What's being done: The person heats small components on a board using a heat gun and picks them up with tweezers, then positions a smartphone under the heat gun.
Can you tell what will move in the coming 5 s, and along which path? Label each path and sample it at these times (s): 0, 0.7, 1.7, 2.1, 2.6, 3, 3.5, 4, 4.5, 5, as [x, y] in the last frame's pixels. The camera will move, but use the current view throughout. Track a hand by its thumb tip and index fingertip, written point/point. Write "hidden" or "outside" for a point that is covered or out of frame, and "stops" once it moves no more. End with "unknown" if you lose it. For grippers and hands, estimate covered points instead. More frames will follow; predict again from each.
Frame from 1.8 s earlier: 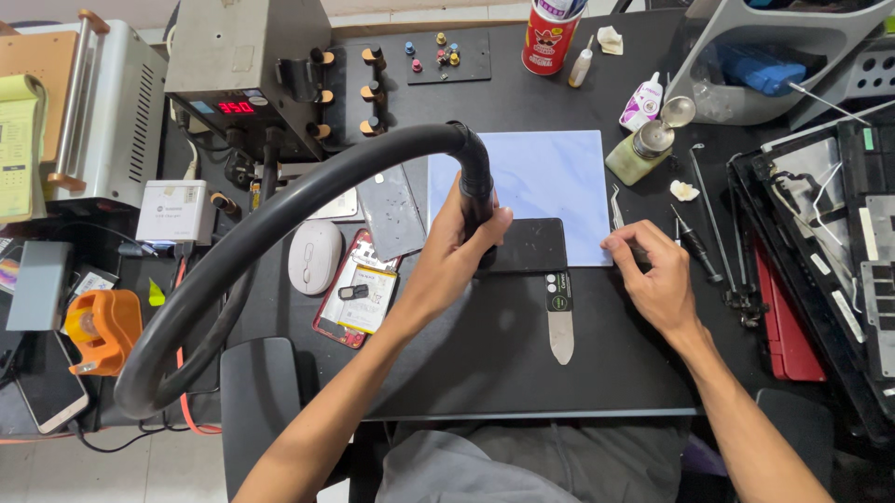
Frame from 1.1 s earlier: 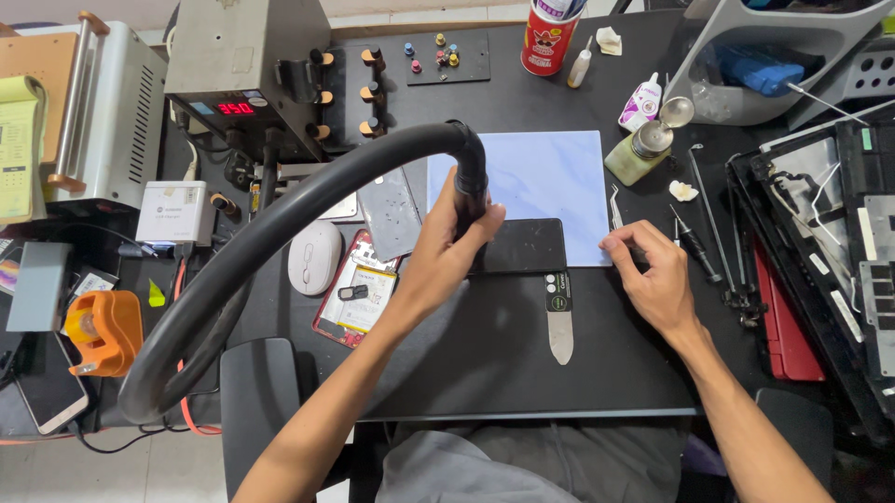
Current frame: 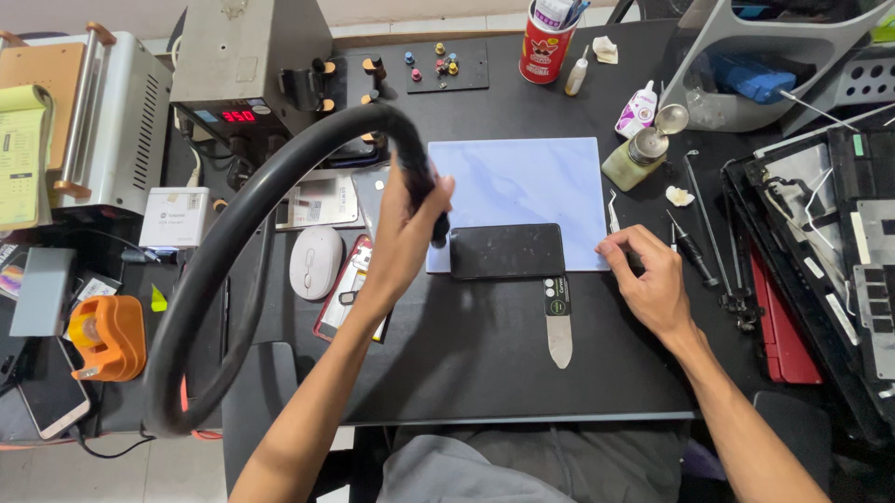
black hot air gun with hose: [421, 182] [462, 209] [422, 182] [448, 193] [485, 192] [464, 193] [446, 187] [461, 198] [475, 205] [477, 213]
left hand: [451, 182]/[439, 177] [488, 210]/[480, 199] [454, 188]/[441, 185] [476, 190]/[464, 182] [514, 197]/[505, 185] [492, 194]/[484, 182] [478, 193]/[463, 192] [493, 210]/[479, 205] [505, 220]/[493, 213] [501, 217]/[494, 202]

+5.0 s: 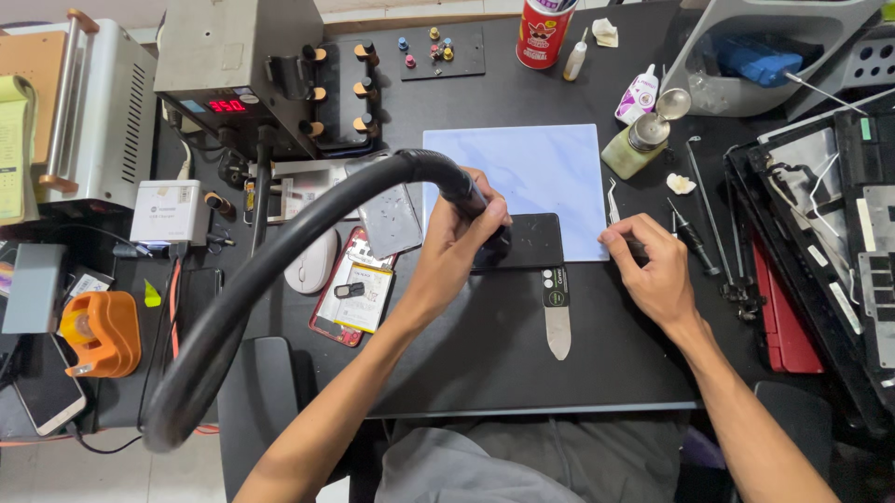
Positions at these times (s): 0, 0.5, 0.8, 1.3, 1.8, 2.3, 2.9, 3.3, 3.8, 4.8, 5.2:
black hot air gun with hose: [473, 204] [478, 206] [485, 204] [489, 212] [490, 217] [497, 210] [512, 224] [501, 225] [501, 225] [447, 192] [463, 199]
left hand: [497, 208]/[490, 192] [508, 219]/[499, 209] [511, 226]/[502, 208] [520, 228]/[509, 217] [516, 223]/[510, 209] [522, 233]/[512, 219] [539, 245]/[524, 236] [532, 239]/[524, 224] [529, 239]/[519, 221] [477, 198]/[465, 188] [491, 204]/[479, 190]

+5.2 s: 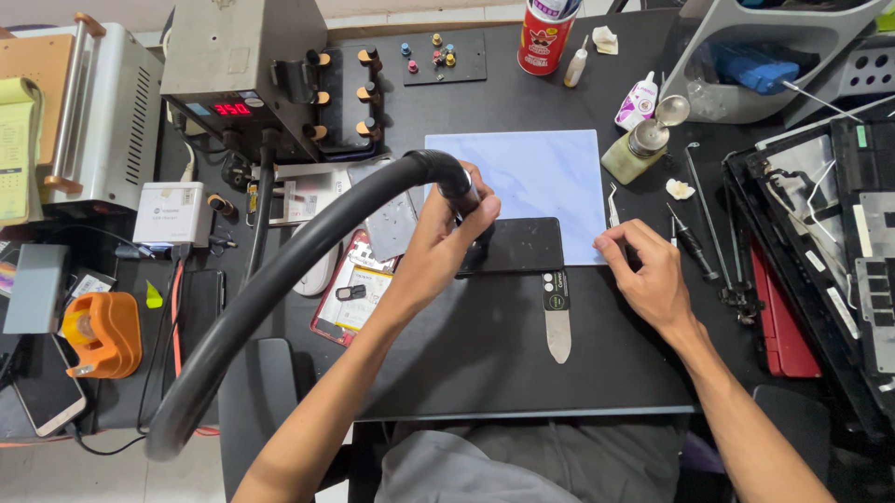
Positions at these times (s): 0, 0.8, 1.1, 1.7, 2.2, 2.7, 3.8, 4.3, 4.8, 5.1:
black hot air gun with hose: [466, 200] [472, 204] [475, 209] [500, 222] [501, 227] [465, 203] [472, 203] [439, 184] [397, 176] [434, 183]
left hand: [494, 205]/[482, 192] [497, 208]/[486, 191] [503, 214]/[493, 200] [526, 237]/[514, 238] [529, 240]/[519, 231] [497, 210]/[482, 200] [498, 207]/[486, 190] [469, 190]/[455, 178] [430, 173]/[417, 179] [464, 186]/[455, 191]

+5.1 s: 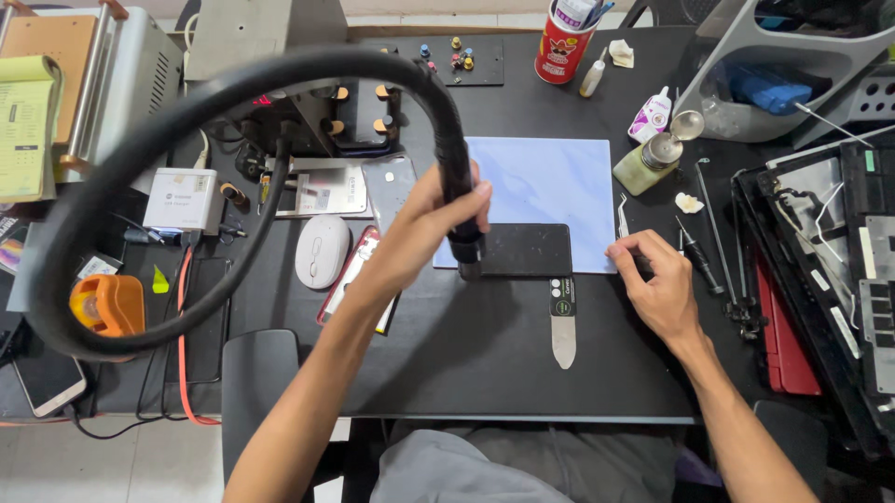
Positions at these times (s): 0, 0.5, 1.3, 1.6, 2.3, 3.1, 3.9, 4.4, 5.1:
black hot air gun with hose: [456, 184] [482, 199] [447, 177] [484, 203] [506, 219] [479, 197] [478, 198] [494, 209] [515, 227]
left hand: [486, 190]/[476, 194] [504, 202]/[496, 186] [475, 192]/[462, 180] [509, 228]/[499, 216] [532, 234]/[529, 219] [504, 217]/[492, 204] [508, 207]/[494, 200] [524, 218]/[513, 210] [544, 238]/[532, 239]

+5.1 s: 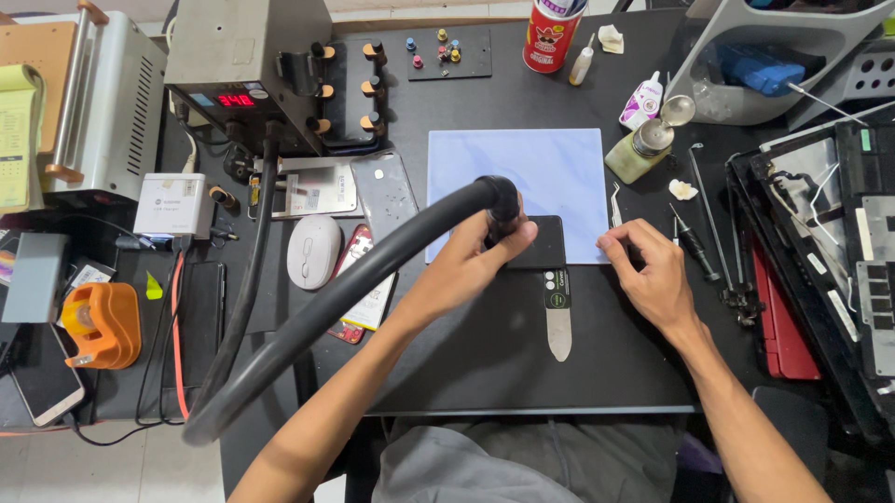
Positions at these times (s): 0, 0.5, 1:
black hot air gun with hose: [503, 221] [488, 211] [456, 186]
left hand: [533, 230]/[521, 232] [519, 217]/[499, 207] [487, 202]/[471, 192]

